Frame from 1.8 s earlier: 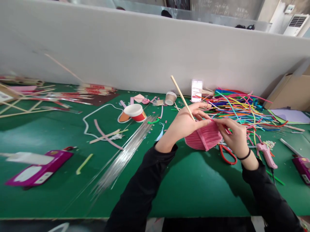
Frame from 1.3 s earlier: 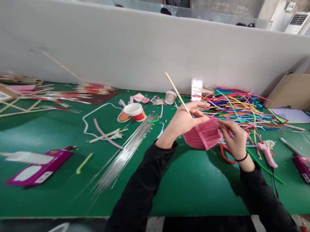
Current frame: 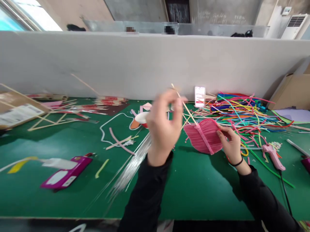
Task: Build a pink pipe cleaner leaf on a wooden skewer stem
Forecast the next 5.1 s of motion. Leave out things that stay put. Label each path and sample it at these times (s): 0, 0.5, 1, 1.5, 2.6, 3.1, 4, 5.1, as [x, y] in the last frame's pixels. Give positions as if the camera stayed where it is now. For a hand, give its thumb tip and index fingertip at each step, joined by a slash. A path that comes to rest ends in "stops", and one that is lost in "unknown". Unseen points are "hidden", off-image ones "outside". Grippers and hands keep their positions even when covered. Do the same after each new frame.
pink pipe cleaner leaf on wooden skewer: [204, 136] [208, 141] [208, 141] [206, 141] [205, 140] [205, 141] [207, 141] [207, 142]
dark pink pipe cleaner: [216, 125] [214, 129] stops
left hand: [183, 105]/[184, 92] [211, 128]/[221, 114] [210, 126]/[217, 110] [209, 124]/[216, 113] [200, 126]/[212, 115] [204, 125]/[212, 115] [205, 121]/[212, 112] [210, 128]/[219, 121]
right hand: [218, 132]/[216, 128] [215, 135]/[213, 130] [219, 136]/[214, 129] [218, 138]/[212, 130] stops

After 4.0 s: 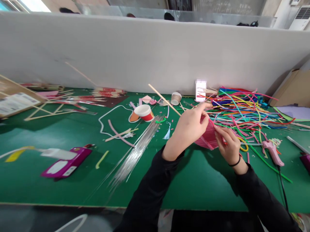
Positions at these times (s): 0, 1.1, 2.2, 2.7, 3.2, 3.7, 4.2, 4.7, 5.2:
left hand: [206, 116]/[213, 106] [210, 123]/[220, 115] [209, 119]/[218, 111] [202, 110]/[213, 106] [207, 109]/[211, 106] [214, 113]/[212, 118] [215, 121]/[211, 123] [213, 122]/[212, 122] [212, 124]/[212, 125]

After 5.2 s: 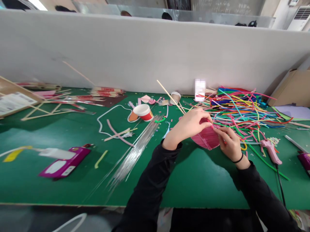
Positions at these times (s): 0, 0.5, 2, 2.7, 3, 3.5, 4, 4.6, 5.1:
left hand: [211, 123]/[211, 124] [209, 116]/[207, 123] [208, 121]/[208, 122] [207, 121]/[207, 122] [207, 121]/[206, 121] stops

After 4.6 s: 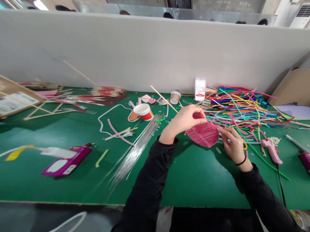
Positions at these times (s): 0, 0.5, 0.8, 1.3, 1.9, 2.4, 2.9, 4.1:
dark pink pipe cleaner: [216, 126] [216, 127] [216, 128] [217, 131] [218, 129] [219, 130] stops
right hand: [223, 134]/[216, 129] [222, 136]/[217, 129] [223, 138]/[220, 133] [219, 139]/[217, 139] [219, 138]/[219, 137] [219, 137]/[220, 138] [216, 140]/[217, 139] [214, 142]/[216, 139]

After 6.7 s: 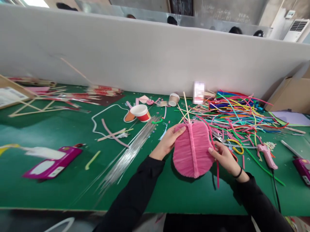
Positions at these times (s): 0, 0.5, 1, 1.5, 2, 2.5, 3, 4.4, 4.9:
pink pipe cleaner leaf on wooden skewer: [193, 150] [192, 160] [197, 158] [200, 165] [199, 166] [198, 165] [197, 165] [197, 165] [197, 162]
dark pink pipe cleaner: [217, 161] [223, 163] [217, 184] [220, 189] [220, 188] stops
left hand: [188, 128]/[188, 127] [193, 131]/[195, 135] [196, 136]/[199, 135] [203, 143]/[205, 140] [204, 144]/[205, 139] [203, 143]/[204, 138] [203, 144]/[204, 139] [202, 142]/[202, 138] [201, 140]/[202, 136]
right hand: [209, 147]/[207, 147] [216, 140]/[213, 140] [214, 144]/[211, 149] [214, 143]/[212, 143] [214, 142]/[213, 147] [215, 142]/[215, 146] [214, 142]/[215, 146] [215, 141]/[215, 146] [217, 140]/[217, 144]

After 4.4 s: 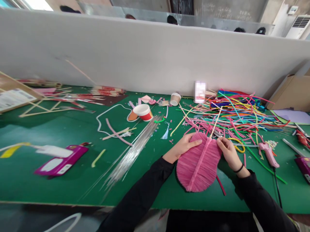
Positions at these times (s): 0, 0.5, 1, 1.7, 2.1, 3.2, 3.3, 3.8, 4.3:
pink pipe cleaner leaf on wooden skewer: [199, 162] [199, 160] [199, 159] [200, 158] [200, 157] [199, 155] stops
left hand: [203, 141]/[204, 137] [202, 139]/[204, 135] [203, 139]/[204, 135] [202, 138]/[203, 134] [200, 136]/[202, 131] [200, 134]/[201, 130] stops

